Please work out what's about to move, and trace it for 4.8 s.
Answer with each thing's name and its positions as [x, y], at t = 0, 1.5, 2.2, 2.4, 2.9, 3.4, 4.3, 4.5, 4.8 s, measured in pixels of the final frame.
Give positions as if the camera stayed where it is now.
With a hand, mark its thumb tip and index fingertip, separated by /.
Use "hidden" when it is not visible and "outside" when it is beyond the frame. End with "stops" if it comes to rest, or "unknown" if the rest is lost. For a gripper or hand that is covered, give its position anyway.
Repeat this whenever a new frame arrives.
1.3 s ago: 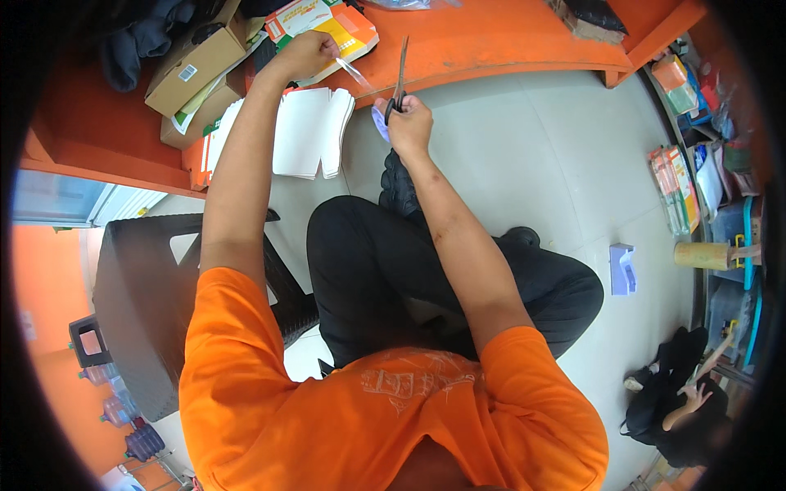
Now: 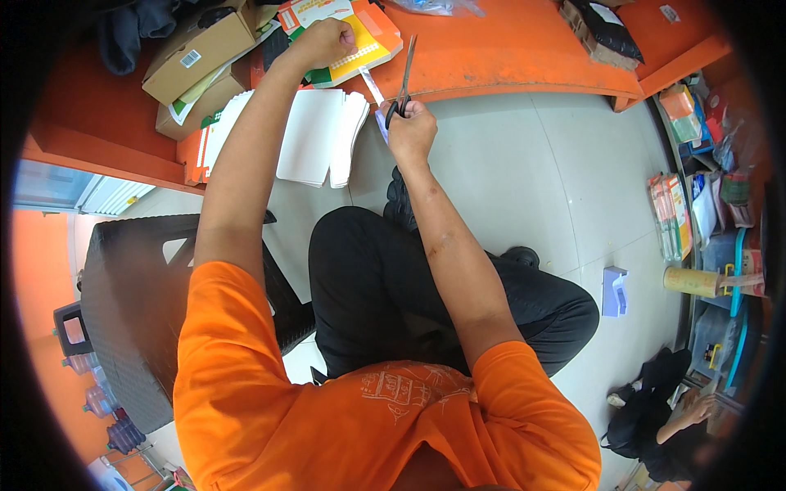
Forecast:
black-handled scissors: [404, 88] [430, 63] [417, 72] [417, 73] [514, 129] [510, 185] hidden hidden hidden
tape roll with purple core: [382, 123] [383, 118] [381, 117] [381, 117] [437, 139] [464, 208] stops
left hand: [351, 46]/[344, 44] [412, 128]/[394, 131] [411, 128]/[391, 129] [410, 127]/[391, 127] [457, 157]/[441, 141] [387, 75]/[384, 88] [372, 82]/[374, 78] [374, 80]/[377, 75] [370, 69]/[373, 64]
right hand: [386, 103]/[393, 112] [448, 79]/[462, 60] [436, 87]/[444, 72] [435, 88]/[444, 72] [521, 149]/[536, 148] [516, 198]/[524, 196] [408, 37]/[404, 56] [394, 36]/[396, 52] [392, 36]/[397, 47]

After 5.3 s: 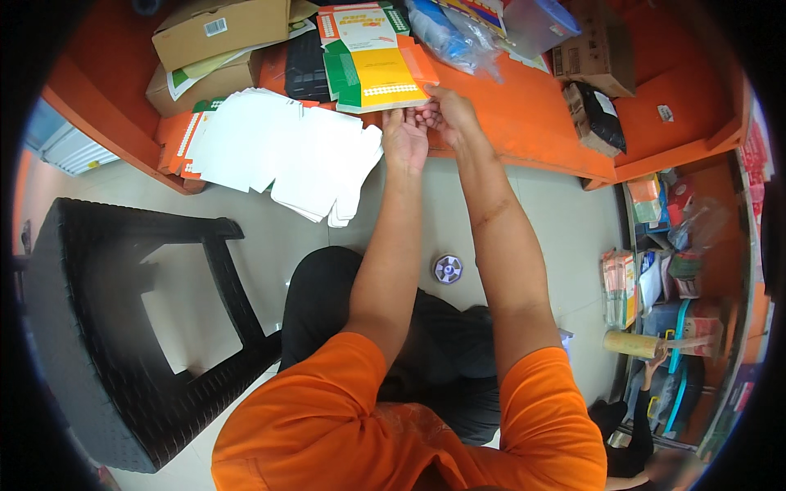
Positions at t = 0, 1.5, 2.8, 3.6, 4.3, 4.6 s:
stack of printed flat cartons: [372, 55] [502, 342] [486, 368] [450, 489] outside outside
left hand: [394, 100]/[394, 93] [339, 174]/[380, 181] [363, 351]/[358, 327] [308, 280]/[306, 232] [350, 357]/[346, 312] [393, 369]/[387, 322]
right hand: [427, 85]/[423, 98] [567, 297]/[555, 270] [506, 263]/[498, 243] [684, 125]/[661, 101] unknown

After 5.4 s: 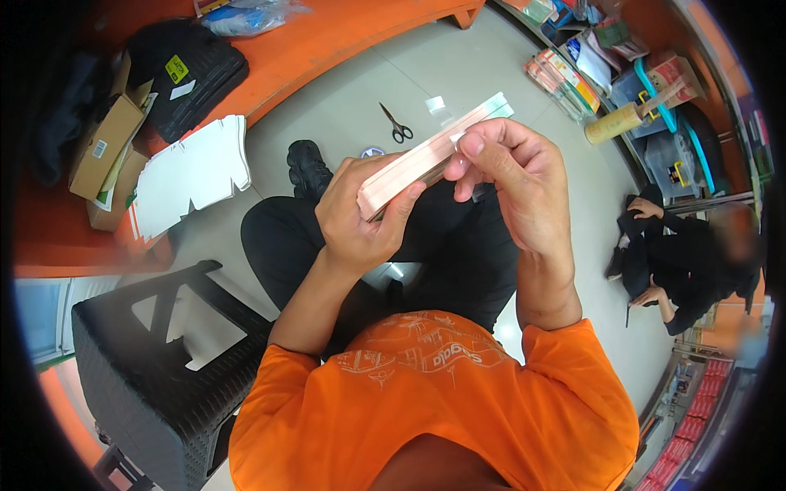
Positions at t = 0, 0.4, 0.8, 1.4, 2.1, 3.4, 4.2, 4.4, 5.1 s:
stack of printed flat cartons: [432, 157] [459, 189] [467, 213] [472, 232] [476, 257] [498, 234] [375, 162] [360, 156] [327, 140]
strip of clear tape: [443, 119] [468, 153] [473, 177] [475, 188] [481, 197] hidden hidden hidden hidden
left hand: [418, 183]/[397, 158] [445, 209]/[431, 185] [455, 222]/[443, 199] [462, 232]/[453, 211] [475, 245]/[464, 207] [466, 250]/[472, 219] [353, 172]/[346, 154] [336, 162]/[331, 146] [272, 125]/[257, 102]
right hand: [472, 137]/[456, 141] [487, 167]/[475, 175] [484, 186]/[482, 199] [481, 199]/[497, 211] [495, 213]/[523, 220] [496, 241]/[516, 237] [372, 160]/[407, 159] [356, 159]/[391, 152] [417, 195]/[428, 189]

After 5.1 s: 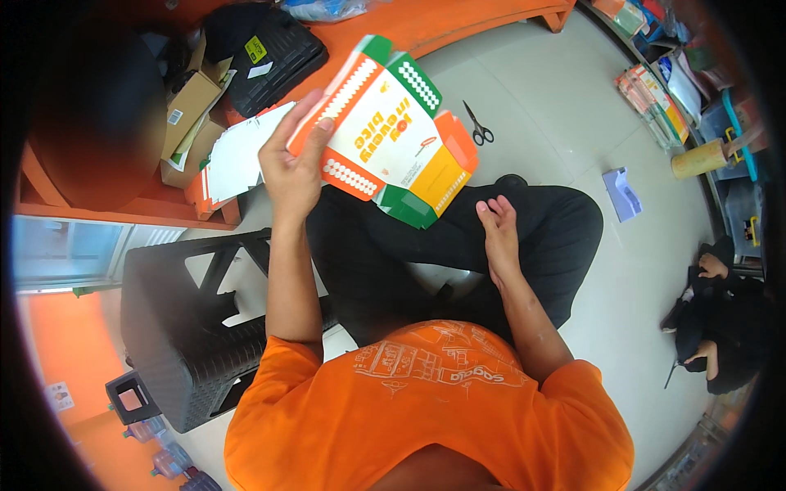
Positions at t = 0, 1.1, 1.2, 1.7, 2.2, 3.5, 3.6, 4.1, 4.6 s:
stack of printed flat cartons: [391, 135] [453, 176] [456, 175] [534, 172] [658, 279] [644, 238] stops
stack of white-backed flat cartons: [656, 103] [656, 103] [656, 103] [656, 103] [656, 103] [661, 99] [658, 90] [655, 41] [510, 83]
left hand: [327, 118]/[315, 94] [345, 158]/[366, 157] [346, 149]/[369, 155] [437, 104]/[454, 118] [516, 212]/[514, 183] [496, 67]/[502, 61] [519, 71]/[526, 63] [577, 51]/[581, 69] [472, 94]/[493, 88]
right hand: [481, 203]/[497, 197] [531, 177]/[533, 168] [530, 173]/[526, 168] [607, 208]/[605, 197] [646, 314]/[643, 314] [688, 141]/[686, 141] [685, 125]/[682, 124] [682, 76]/[687, 74] [562, 156]/[559, 127]

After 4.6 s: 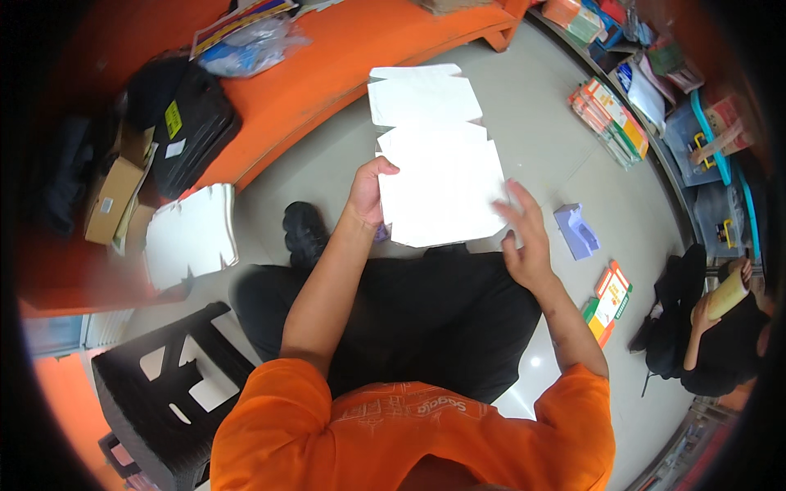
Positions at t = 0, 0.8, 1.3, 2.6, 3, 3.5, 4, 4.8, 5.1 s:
stack of white-backed flat cartons: [436, 157] [319, 69] [323, 39] [302, 67] stops
plastic-wrapped pack of flat cartons: [613, 119] [613, 119] [613, 119] [613, 119] [614, 118] [626, 105] [553, 41] [334, 34] [335, 30]
left hand: [394, 168]/[422, 151] [346, 89]/[347, 80] [345, 57]/[349, 55] [335, 61]/[328, 69] [366, 121]/[364, 119] [405, 116]/[403, 113] [477, 58]/[481, 68] [317, 44]/[323, 46] [326, 38]/[330, 38]
right hand: [503, 232]/[499, 200] [400, 65]/[397, 65] [392, 50]/[398, 49] [585, 99]/[596, 106] [639, 148]/[637, 157] [656, 125]/[657, 129] [623, 84]/[618, 76] [362, 41]/[375, 37] [360, 40]/[365, 37]

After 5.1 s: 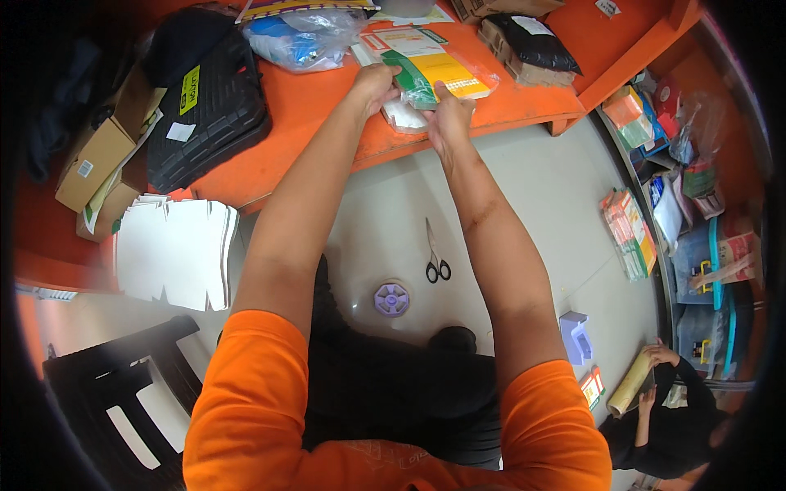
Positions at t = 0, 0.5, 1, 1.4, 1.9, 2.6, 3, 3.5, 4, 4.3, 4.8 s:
plastic-wrapped pack of flat cartons: [426, 64] [415, 71] [413, 76] [435, 47] [415, 78] [417, 66] [411, 74] [456, 44] [478, 90] [473, 83] [455, 61]
left hand: [400, 65]/[402, 65] [393, 81]/[391, 85] [392, 89]/[378, 95] [404, 44]/[396, 53] [392, 69]/[399, 74] [398, 61]/[386, 58] [392, 79]/[378, 73] outside/[440, 11] [417, 108]/[426, 112] [344, 89]/[342, 80] [337, 183]/[338, 165]
right hand: [439, 84]/[443, 81] [437, 99]/[429, 111] [434, 108]/[435, 122] [462, 55]/[460, 57] [456, 122]/[437, 104] [454, 106]/[442, 87] [448, 118]/[436, 103] [481, 81]/[485, 68] [515, 123]/[518, 117] [505, 113]/[517, 109] [480, 94]/[494, 88]

